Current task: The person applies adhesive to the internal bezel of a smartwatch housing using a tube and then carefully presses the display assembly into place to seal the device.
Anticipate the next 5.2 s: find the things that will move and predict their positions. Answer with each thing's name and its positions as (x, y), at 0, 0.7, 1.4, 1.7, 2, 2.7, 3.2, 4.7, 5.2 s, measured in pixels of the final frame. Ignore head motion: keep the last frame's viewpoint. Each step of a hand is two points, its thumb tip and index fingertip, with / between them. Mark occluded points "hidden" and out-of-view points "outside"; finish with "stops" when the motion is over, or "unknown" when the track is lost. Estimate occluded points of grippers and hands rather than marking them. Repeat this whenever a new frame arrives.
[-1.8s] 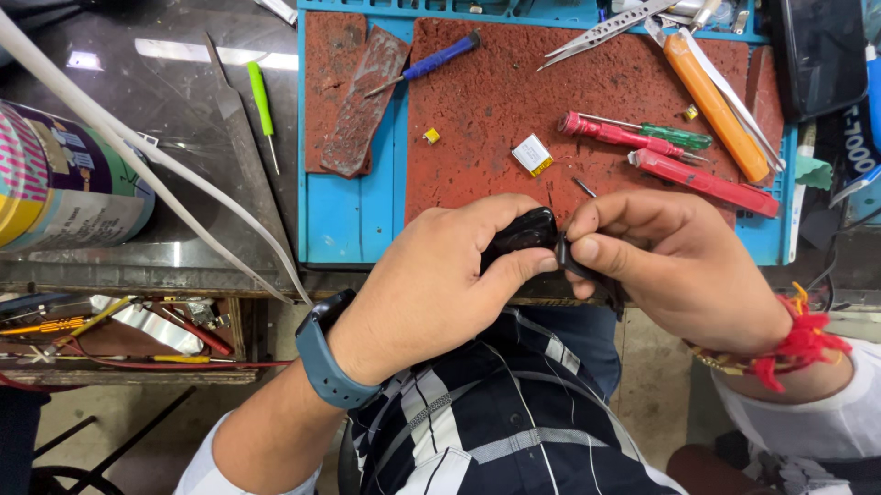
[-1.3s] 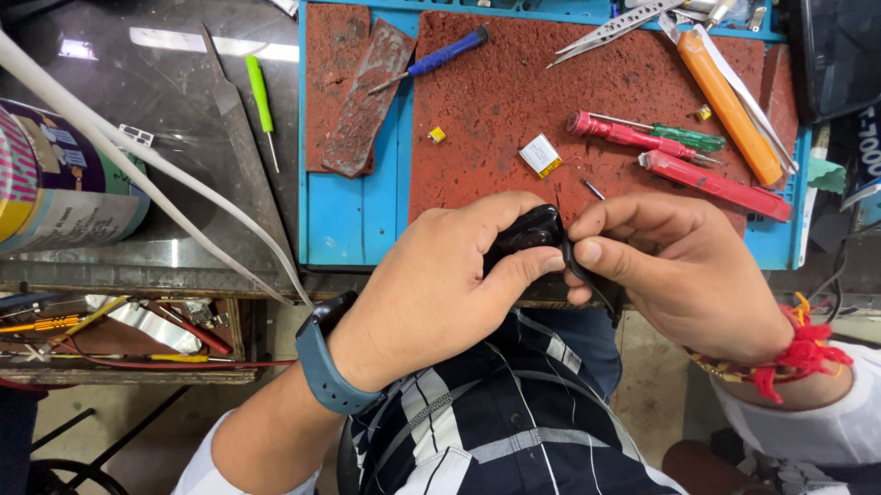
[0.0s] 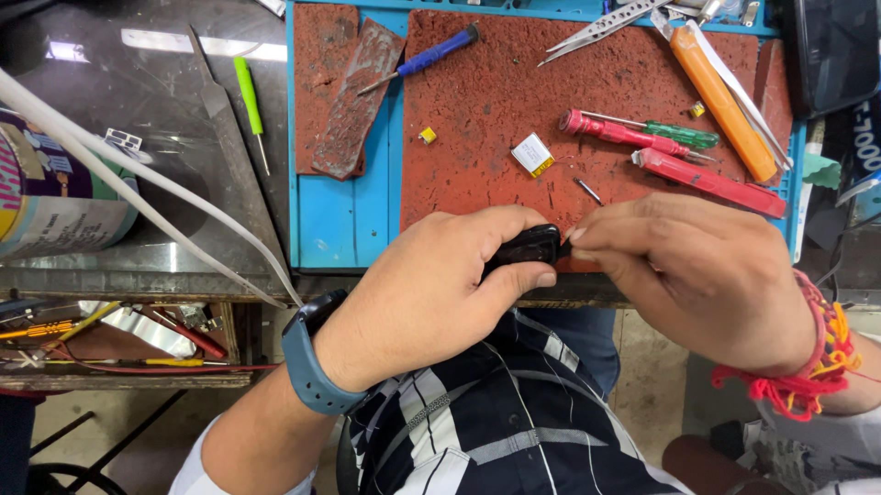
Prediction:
black smartwatch with one strap: (529, 246) (530, 244) (530, 244) (535, 245) (538, 249) (535, 250) (528, 254) (503, 200) (503, 200)
black buckle watch strap: (567, 246) (567, 235) (563, 231) (571, 233) (627, 238) (617, 241) (584, 263) (600, 282) (603, 361)
left hand: (548, 278)/(544, 255) (549, 272)/(536, 259) (553, 270)/(541, 253) (551, 269)/(540, 253) (553, 274)/(542, 251) (548, 277)/(544, 260) (547, 280)/(551, 247) (584, 330)/(598, 272) (561, 398)/(589, 364)
right hand: (597, 258)/(593, 237) (586, 257)/(589, 232) (577, 247)/(567, 233) (589, 255)/(597, 236) (587, 249)/(669, 222) (601, 254)/(655, 232) (585, 283)/(705, 307) (631, 286)/(705, 237) (634, 386)/(733, 361)

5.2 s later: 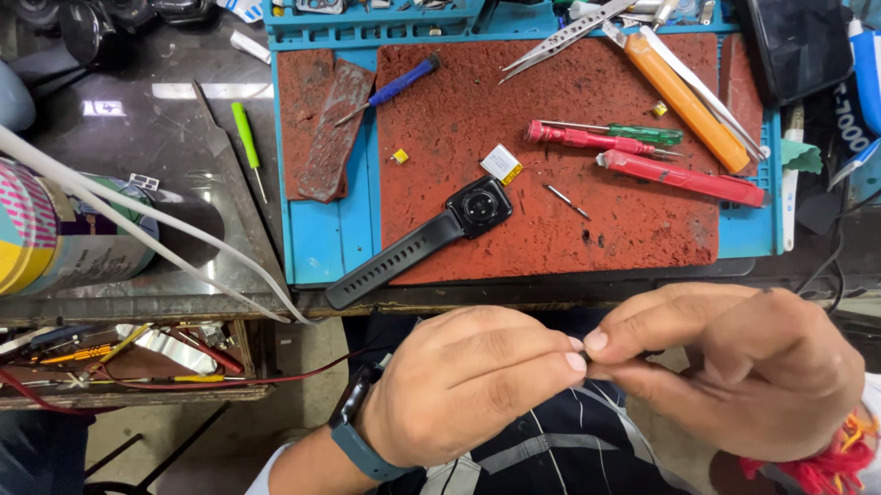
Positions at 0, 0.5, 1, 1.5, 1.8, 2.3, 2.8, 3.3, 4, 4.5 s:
black smartwatch with one strap: (475, 209) (475, 209) (475, 209) (475, 209) (487, 201) (494, 218) (493, 218) (470, 205) (484, 213) (496, 206)
black buckle watch strap: (592, 359) (583, 377) (579, 390) (590, 325) (603, 255) (585, 211) (583, 219) (592, 190) (596, 225) (597, 208)
left hand: (550, 396)/(571, 360) (546, 406)/(567, 375) (545, 418)/(566, 398) (528, 363)/(552, 349) (512, 266)/(484, 211) (494, 236)/(483, 189) (497, 239)/(486, 196) (473, 230)/(482, 189) (496, 245)/(499, 212) (498, 211)/(513, 197)
right hand: (632, 384)/(724, 353) (612, 398)/(726, 375) (619, 397)/(619, 381) (582, 347)/(591, 308) (621, 262)/(610, 240) (546, 217)/(543, 197) (545, 221)/(547, 202) (612, 190)/(620, 166) (575, 256)/(579, 201) (582, 220)/(583, 183)

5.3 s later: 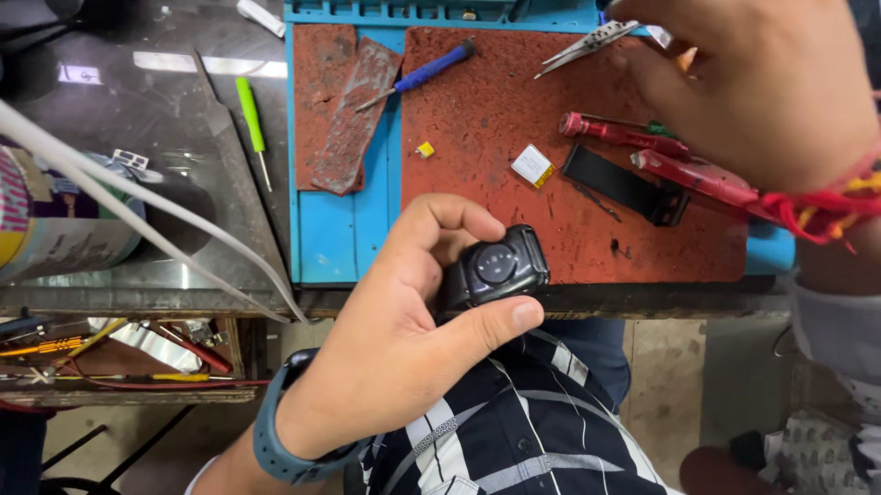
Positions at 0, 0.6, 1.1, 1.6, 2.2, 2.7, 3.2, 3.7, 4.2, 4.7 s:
black smartwatch with one strap: (496, 267) (511, 275) (520, 279) (527, 277) (527, 278) (530, 276) (531, 278) (505, 282) (488, 261) (478, 239)
black buckle watch strap: (622, 186) (622, 186) (622, 186) (622, 186) (622, 186) (622, 186) (622, 186) (622, 186) (622, 186) (584, 176)
perforated steel tweezers: (597, 37) (772, 140) (761, 279) (685, 331) (670, 334) (692, 329) (686, 334) (776, 266) (668, 77) (691, 79)
left hand: (527, 315)/(498, 233) (537, 323)/(515, 245) (553, 328)/(523, 250) (561, 324)/(526, 250) (562, 325)/(527, 250) (568, 324)/(535, 250) (566, 324)/(532, 253) (532, 330)/(505, 258) (483, 276)/(477, 244) (497, 253)/(494, 215)
right hand: (635, 57)/(638, 24) (758, 162)/(744, 134) (776, 321)/(730, 279) (635, 303)/(626, 270) (617, 309)/(677, 275) (643, 304)/(717, 272) (633, 305)/(702, 275) (734, 238)/(710, 248) (622, 81)/(679, 110) (547, 217)/(560, 173)

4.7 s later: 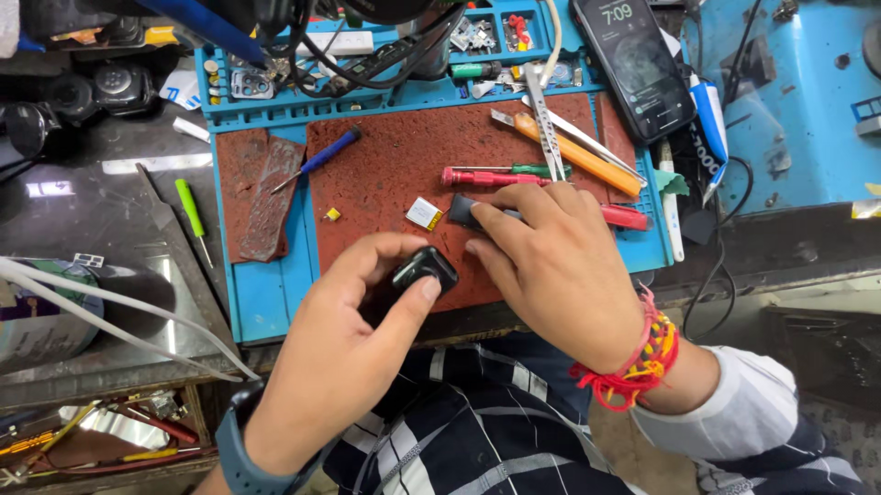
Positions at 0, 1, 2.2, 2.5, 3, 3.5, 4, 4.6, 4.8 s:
black smartwatch with one strap: (413, 278) (454, 281) (475, 273) stops
black buckle watch strap: (468, 212) (536, 265) (527, 259) (529, 258) (534, 255) (536, 257) (549, 276) (546, 262) (546, 263)
left hand: (430, 287)/(427, 255) (458, 296)/(455, 260) (473, 290)/(475, 259) (477, 290)/(478, 259) stops
right hand: (472, 249)/(476, 211) (524, 279)/(510, 250) (550, 258)/(537, 240) (552, 257)/(541, 244) (553, 247)/(542, 236) (556, 249)/(544, 238) (548, 295)/(606, 260) (555, 292)/(548, 247) (552, 297)/(549, 249)

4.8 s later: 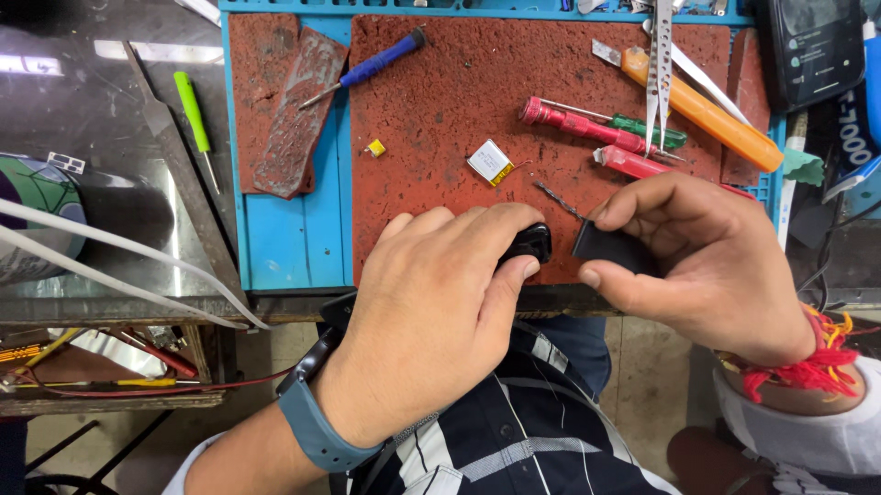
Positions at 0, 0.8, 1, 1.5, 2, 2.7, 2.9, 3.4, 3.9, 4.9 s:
black buckle watch strap: (614, 247) (642, 240) (627, 226) (588, 217) (611, 243) (606, 235) (595, 237) (599, 243) (571, 231) (561, 243)
right hand: (597, 279)/(604, 224) (639, 225)/(583, 214) (621, 246)/(591, 201) (602, 248)/(589, 225) (603, 252)/(612, 222) (602, 251)/(587, 223) (591, 258)/(578, 217) (588, 260)/(590, 226) (575, 252)/(575, 238) (569, 261)/(567, 247)

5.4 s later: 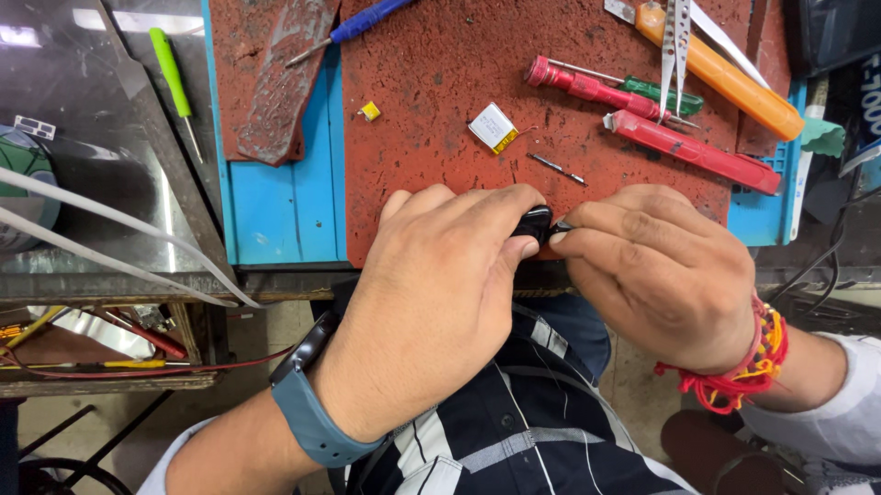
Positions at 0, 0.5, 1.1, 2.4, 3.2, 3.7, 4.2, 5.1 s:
black smartwatch with one strap: (533, 224) (534, 225) (540, 227) (549, 239) (553, 250) (553, 249) (543, 242) (521, 235)
black buckle watch strap: (562, 227) (561, 229) (565, 225) (627, 242) (625, 241) (626, 242) (611, 236) (621, 236)
left hand: (522, 247)/(537, 202) (525, 246)/(535, 207) (527, 253)/(540, 211) (535, 269)/(546, 215) (520, 290)/(542, 213) (522, 286)/(545, 212) (525, 276)/(539, 212) (524, 259)/(529, 213)
right hand: (570, 245)/(570, 232) (573, 244)/(577, 231) (570, 242)/(565, 228) (591, 256)/(635, 225) (584, 252)/(663, 235) (585, 251)/(664, 235) (579, 244)/(663, 231) (569, 242)/(586, 215)

